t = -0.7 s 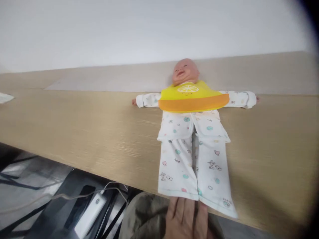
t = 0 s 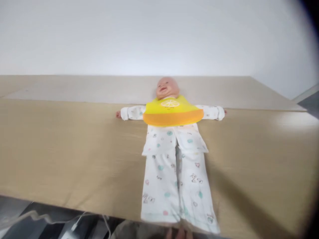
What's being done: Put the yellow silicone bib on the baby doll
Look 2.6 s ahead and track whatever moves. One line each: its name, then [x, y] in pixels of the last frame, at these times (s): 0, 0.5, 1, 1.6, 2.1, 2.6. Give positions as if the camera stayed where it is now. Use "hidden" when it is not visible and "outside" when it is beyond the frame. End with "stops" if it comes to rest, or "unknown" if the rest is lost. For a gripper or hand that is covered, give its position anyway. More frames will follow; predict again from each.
baby doll in white pajamas: [173, 133] [173, 133] [173, 133] [170, 139] [175, 203] outside
yellow silicone bib: [172, 111] [172, 111] [172, 111] [168, 116] [173, 162] outside

